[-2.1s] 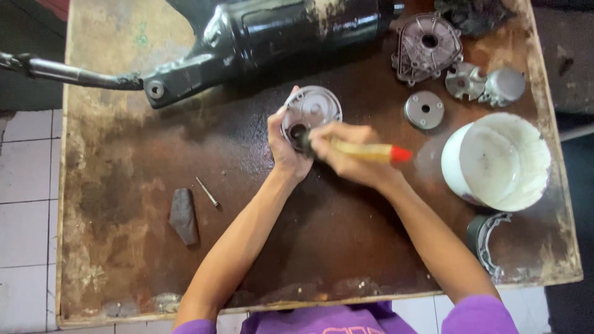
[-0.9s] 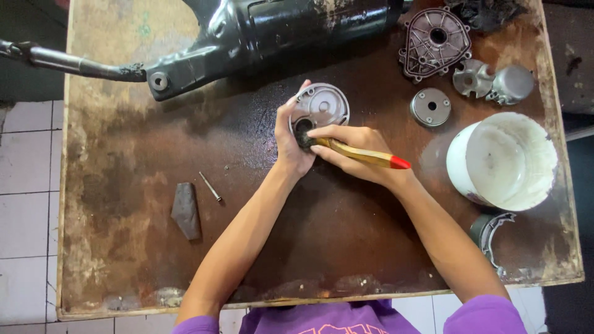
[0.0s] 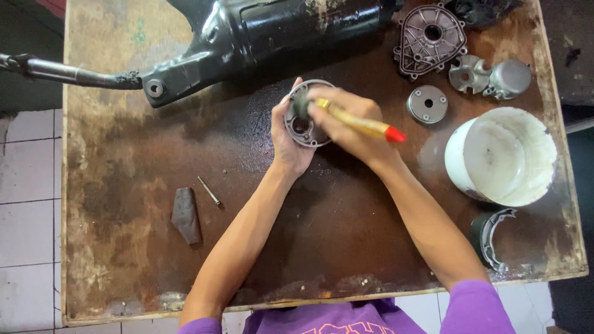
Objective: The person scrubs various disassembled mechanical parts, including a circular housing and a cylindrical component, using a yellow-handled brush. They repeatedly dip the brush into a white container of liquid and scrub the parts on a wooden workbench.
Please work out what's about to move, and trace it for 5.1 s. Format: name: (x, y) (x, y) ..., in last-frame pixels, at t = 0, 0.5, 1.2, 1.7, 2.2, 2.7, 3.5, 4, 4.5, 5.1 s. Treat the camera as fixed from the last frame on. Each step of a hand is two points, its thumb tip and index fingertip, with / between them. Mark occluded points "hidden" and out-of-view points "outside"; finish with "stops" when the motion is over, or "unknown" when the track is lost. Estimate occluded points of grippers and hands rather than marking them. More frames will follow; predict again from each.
yellow-handled brush with red tip: (349, 119) (341, 120) (353, 155) (360, 145) (362, 135) (373, 131) (370, 130) (371, 135) (365, 138) (351, 143)
left hand: (283, 101)/(299, 79) (281, 100)/(296, 77) (278, 102)/(293, 76) (277, 105)/(292, 79) (276, 105)/(290, 80) (273, 104)/(287, 79) (271, 104)/(285, 78) (273, 104)/(288, 80) (274, 102)/(287, 78) (283, 100)/(297, 77)
right hand: (305, 123)/(302, 111) (296, 125)/(293, 113) (328, 126)/(328, 122) (337, 111)/(335, 109) (338, 107)/(337, 104) (348, 104)/(349, 101) (344, 102)/(345, 94) (333, 124)/(333, 122) (323, 132)/(322, 133) (325, 117)/(326, 109)

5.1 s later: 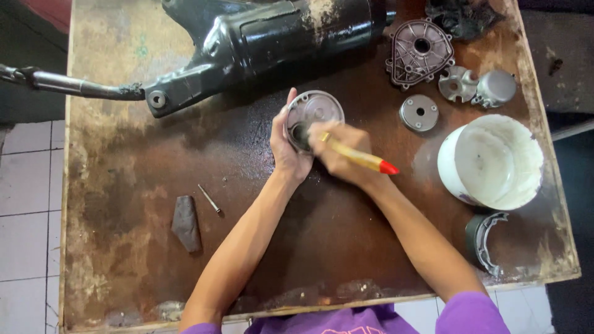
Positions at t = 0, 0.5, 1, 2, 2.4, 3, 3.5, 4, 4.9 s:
round silver metal housing: (314, 120) (318, 123) (317, 122) (310, 121) (301, 123) (306, 113) stops
yellow-handled brush with red tip: (348, 153) (353, 148) (361, 141) (376, 130) (359, 157) (391, 133) (367, 145) (370, 142) (365, 149)
left hand: (282, 113)/(295, 91) (294, 114)/(305, 97) (288, 112)/(299, 98) (285, 114)/(297, 108) (268, 113)/(281, 104) (268, 113)/(279, 102) (278, 111)/(288, 101) (274, 111)/(287, 101) (277, 112)/(293, 99)
right hand: (322, 128)/(323, 121) (327, 124)/(327, 121) (335, 117)/(335, 110) (344, 117)/(341, 114) (328, 141)/(325, 136) (357, 118)/(352, 120) (330, 132)/(329, 128) (333, 133)/(333, 134) (344, 120)/(346, 119)

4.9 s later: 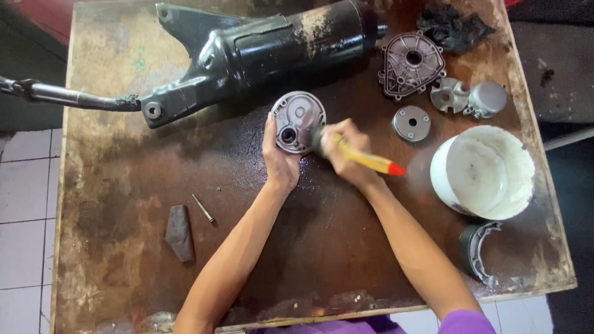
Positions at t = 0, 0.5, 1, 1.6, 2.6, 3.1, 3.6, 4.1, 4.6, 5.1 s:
round silver metal housing: (298, 122) (300, 122) (302, 122) (307, 128) (317, 130) (311, 134) (307, 124) stops
yellow-handled brush with red tip: (355, 156) (352, 157) (361, 151) (357, 157) (342, 160) (350, 161) (352, 159) (355, 160) (356, 152) (355, 157)
left hand: (268, 119)/(285, 106) (271, 119)/(287, 107) (273, 119)/(287, 107) (278, 117)/(296, 106) (275, 120)/(305, 107) (279, 121)/(294, 104) (290, 118)/(299, 115) (285, 119)/(299, 111) (280, 116)/(294, 108) (283, 119)/(298, 111)
right hand: (335, 128)/(336, 127) (336, 124)/(339, 125) (346, 120)/(348, 121) (325, 136)/(334, 133) (315, 134)/(321, 125) (323, 136)/(331, 132) (331, 133)/(335, 131) (332, 133)/(337, 133) (336, 127)/(339, 128) (335, 129)/(340, 131)

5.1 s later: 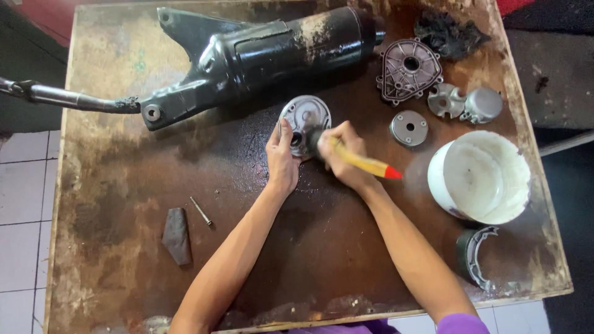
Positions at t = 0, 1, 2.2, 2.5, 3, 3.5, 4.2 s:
yellow-handled brush with red tip: (353, 159) (356, 154) (363, 142) (366, 144) (358, 145) (361, 145) (345, 155)
right hand: (332, 131)/(337, 133) (339, 126)/(342, 123) (330, 131)/(334, 131) (338, 123)/(341, 122) (321, 137)/(323, 134) (322, 135)/(325, 130) (324, 129)/(329, 123)

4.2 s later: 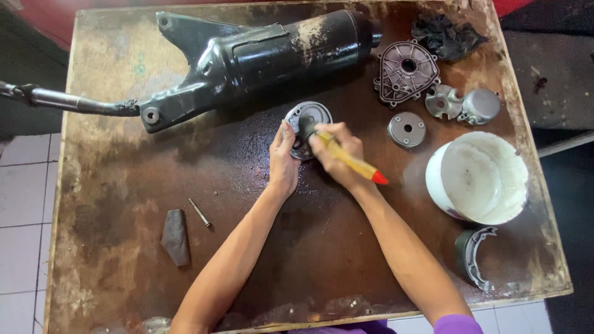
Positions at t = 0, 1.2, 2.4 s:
yellow-handled brush with red tip: (343, 157) (359, 143) (336, 161)
right hand: (322, 131)/(327, 125) (326, 130)/(328, 125) (302, 148)/(306, 134)

